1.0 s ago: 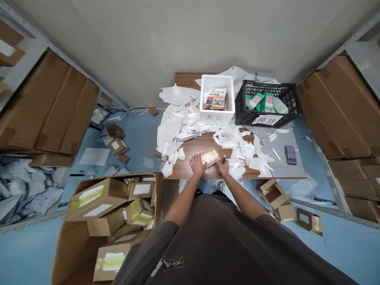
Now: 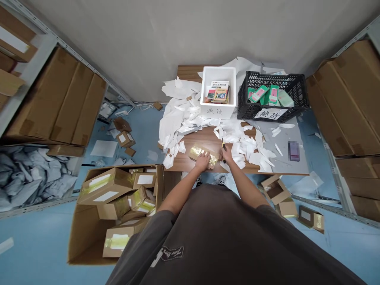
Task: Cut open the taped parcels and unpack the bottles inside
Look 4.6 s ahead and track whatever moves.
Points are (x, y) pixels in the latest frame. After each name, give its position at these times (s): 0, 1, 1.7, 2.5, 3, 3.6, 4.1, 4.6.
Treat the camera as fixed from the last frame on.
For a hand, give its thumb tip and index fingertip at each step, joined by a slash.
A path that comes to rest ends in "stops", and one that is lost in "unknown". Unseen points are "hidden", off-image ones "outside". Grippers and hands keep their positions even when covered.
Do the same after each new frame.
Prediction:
black and yellow utility knife: (223, 146) (222, 160) (221, 161) (227, 161) (224, 158) (225, 163) (224, 161) (228, 164)
right hand: (218, 149)/(220, 149) (218, 164)/(224, 165) (218, 166)/(223, 165) (224, 164)/(232, 165) (221, 164)/(228, 163) (221, 165)/(229, 165) (220, 165)/(227, 166) (224, 166)/(232, 168)

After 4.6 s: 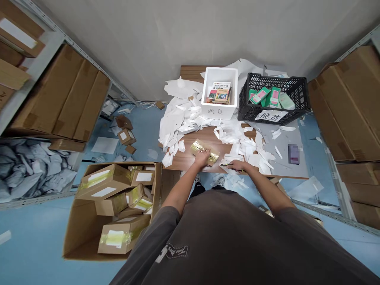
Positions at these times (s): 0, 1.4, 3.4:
black and yellow utility knife: (226, 165) (219, 162) hidden
left hand: (208, 166)/(211, 151) (208, 155)/(209, 146) (210, 162)/(211, 156)
right hand: (222, 166)/(230, 169) (218, 165)/(221, 164) unknown

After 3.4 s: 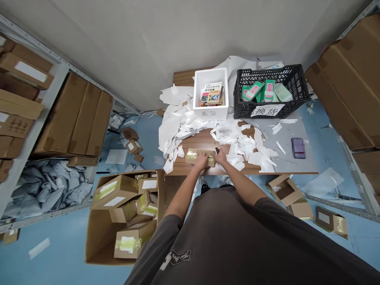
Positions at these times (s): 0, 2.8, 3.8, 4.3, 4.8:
small taped cardboard parcel: (199, 158) (188, 155) (190, 156) (191, 157) (183, 156)
left hand: (208, 165)/(209, 158) (185, 164)/(182, 156) (187, 165)/(183, 154) (189, 174)/(187, 167) (185, 172)/(183, 171)

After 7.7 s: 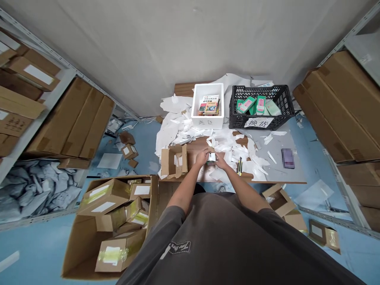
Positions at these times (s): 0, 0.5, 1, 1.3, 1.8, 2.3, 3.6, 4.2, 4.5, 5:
pale green bottle: hidden hidden (210, 158) (210, 158) (208, 159) (211, 144) (214, 132) stops
left hand: (208, 154)/(211, 150) (207, 158)/(210, 151) (212, 165)/(211, 152) (211, 165)/(211, 152) (210, 166)/(212, 153) (210, 158)/(203, 136) (218, 154)/(205, 126) (218, 156)/(205, 123) stops
right hand: (210, 162)/(212, 150) (211, 160)/(213, 148) (216, 156)/(216, 151) (213, 161)/(210, 155) (212, 163)/(208, 156) (212, 138)/(218, 130) (209, 144)/(226, 112) (210, 146)/(227, 112) (209, 147)/(226, 113) (208, 147)/(223, 116)

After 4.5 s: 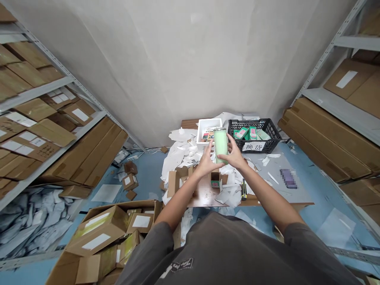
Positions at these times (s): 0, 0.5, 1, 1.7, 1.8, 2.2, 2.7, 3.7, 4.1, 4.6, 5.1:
pale green bottle: (221, 145) (220, 146) (219, 149) (216, 155) (217, 158) (216, 161) (215, 169) (216, 178) (216, 178) hidden hidden
left hand: (226, 164)/(213, 138) (224, 165)/(213, 140) (223, 165)/(213, 143) (221, 172)/(213, 148) (218, 171)/(213, 149) (213, 149)/(211, 144) (216, 163)/(213, 162) (209, 174)/(208, 171) (217, 177)/(216, 173) stops
right hand: (216, 156)/(227, 132) (216, 157)/(225, 136) (217, 157)/(225, 138) (215, 163)/(220, 142) (216, 165)/(221, 144) (215, 168)/(220, 151) (215, 176)/(217, 161) (221, 175)/(223, 178) (220, 176)/(224, 178) (215, 180)/(222, 177) (216, 181)/(220, 175)

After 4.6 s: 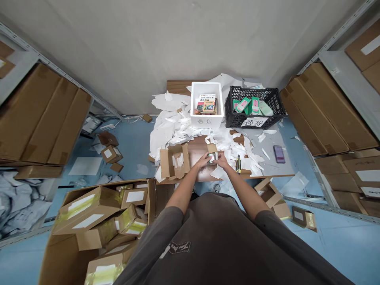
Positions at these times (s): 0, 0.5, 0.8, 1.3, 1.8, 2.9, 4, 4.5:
green and pink product box: (213, 157) (213, 157) (214, 156) (214, 160) (214, 159) (209, 150) (285, 88) (273, 93)
left hand: (214, 156)/(213, 153) (214, 156)/(213, 153) (214, 157)/(212, 151) (215, 162)/(212, 157) (215, 163)/(213, 158) (210, 160)/(204, 149) (272, 103)/(268, 93) (260, 104)/(256, 93)
right hand: (212, 160)/(218, 156) (212, 160)/(217, 155) (216, 160)/(217, 158) (217, 161)/(218, 156) (216, 161)/(216, 160) (210, 158)/(211, 147) (274, 105)/(278, 98) (269, 105)/(273, 98)

